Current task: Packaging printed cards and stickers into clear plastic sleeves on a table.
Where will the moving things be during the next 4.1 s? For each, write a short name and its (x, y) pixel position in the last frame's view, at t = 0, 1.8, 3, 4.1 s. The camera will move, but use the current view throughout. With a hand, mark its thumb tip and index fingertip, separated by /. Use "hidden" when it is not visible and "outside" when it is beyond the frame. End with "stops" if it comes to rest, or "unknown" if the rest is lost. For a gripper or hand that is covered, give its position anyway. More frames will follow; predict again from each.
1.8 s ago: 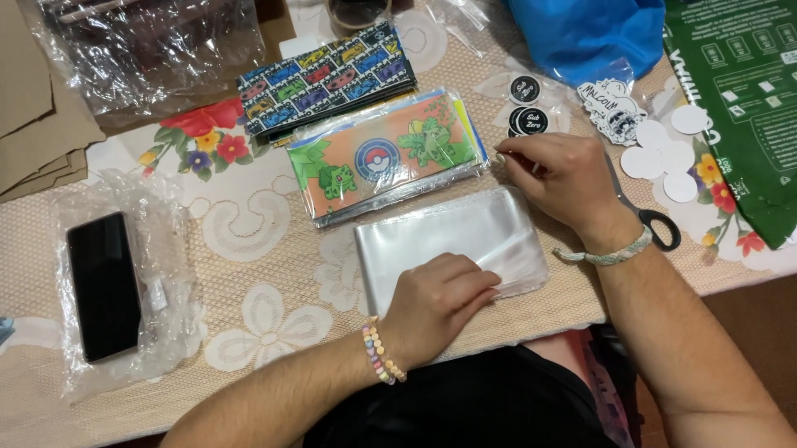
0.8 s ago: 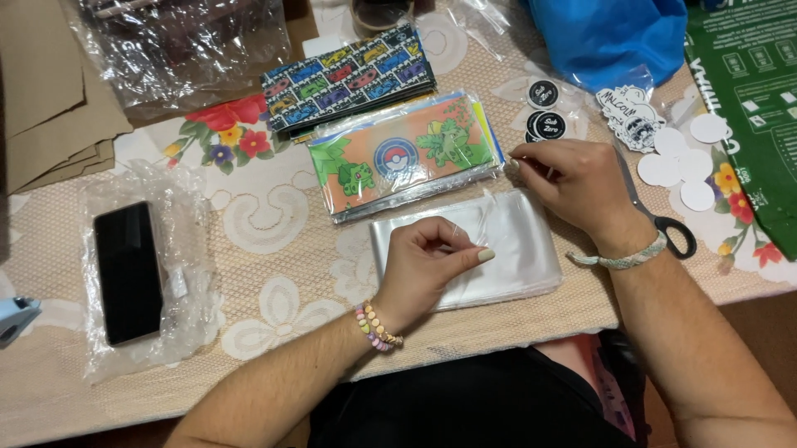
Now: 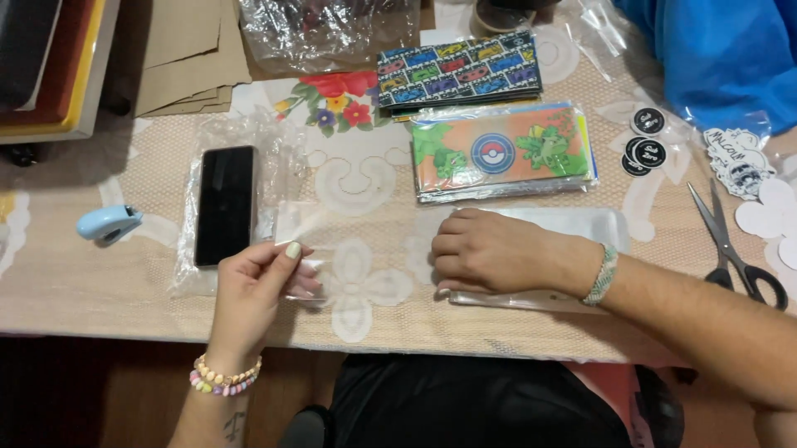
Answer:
clear plastic sleeve: (355, 253) (171, 202) (536, 166) (500, 125)
left hand: (295, 248)/(309, 251) (67, 148)/(129, 158) (599, 107)/(609, 98) (533, 37)/(523, 27)
right hand: (435, 290)/(446, 270) (435, 294)/(436, 272) (633, 160)/(641, 144) (552, 28)/(548, 25)

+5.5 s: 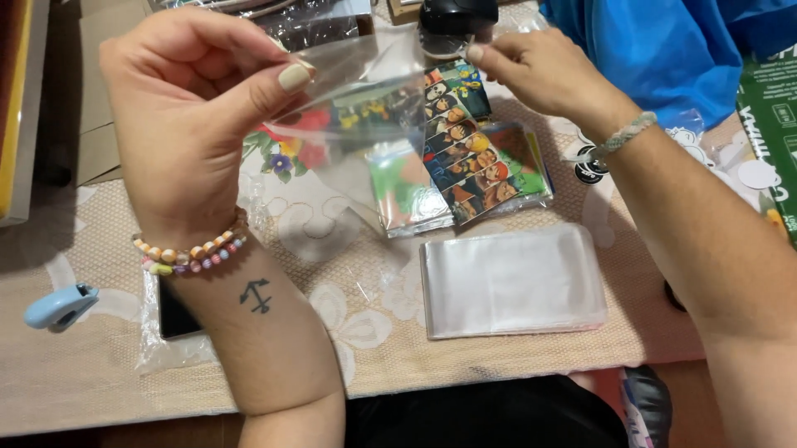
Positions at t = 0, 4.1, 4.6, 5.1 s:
clear plastic sleeve: (355, 143) (472, 180) (480, 188) (484, 190)
printed card with cartoon character panels: (467, 147) hidden (693, 157) (679, 131)
left hand: (314, 68)/(281, 58) (535, 160)/(521, 130) (528, 163)/(529, 135) (541, 159)/(537, 142)

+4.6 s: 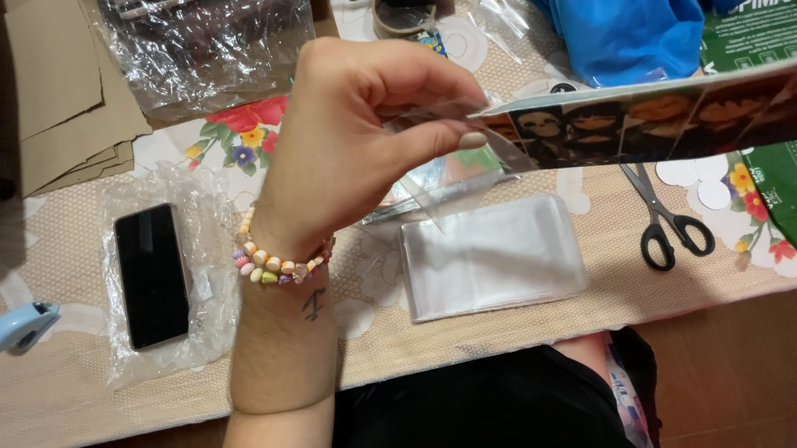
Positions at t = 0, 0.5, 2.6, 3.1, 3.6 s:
clear plastic sleeve: (438, 168) (442, 170) (485, 86) (503, 85) (543, 119)
printed card with cartoon character panels: (660, 122) (643, 93) (490, 78) (506, 78) (536, 136)
left hand: (486, 137)/(483, 106) (497, 131)/(492, 113) (454, 149)/(459, 69) (459, 101)/(434, 9) (458, 97)/(442, 51)
right hand: (762, 140)/(731, 139) (759, 25)/(710, 51) unknown

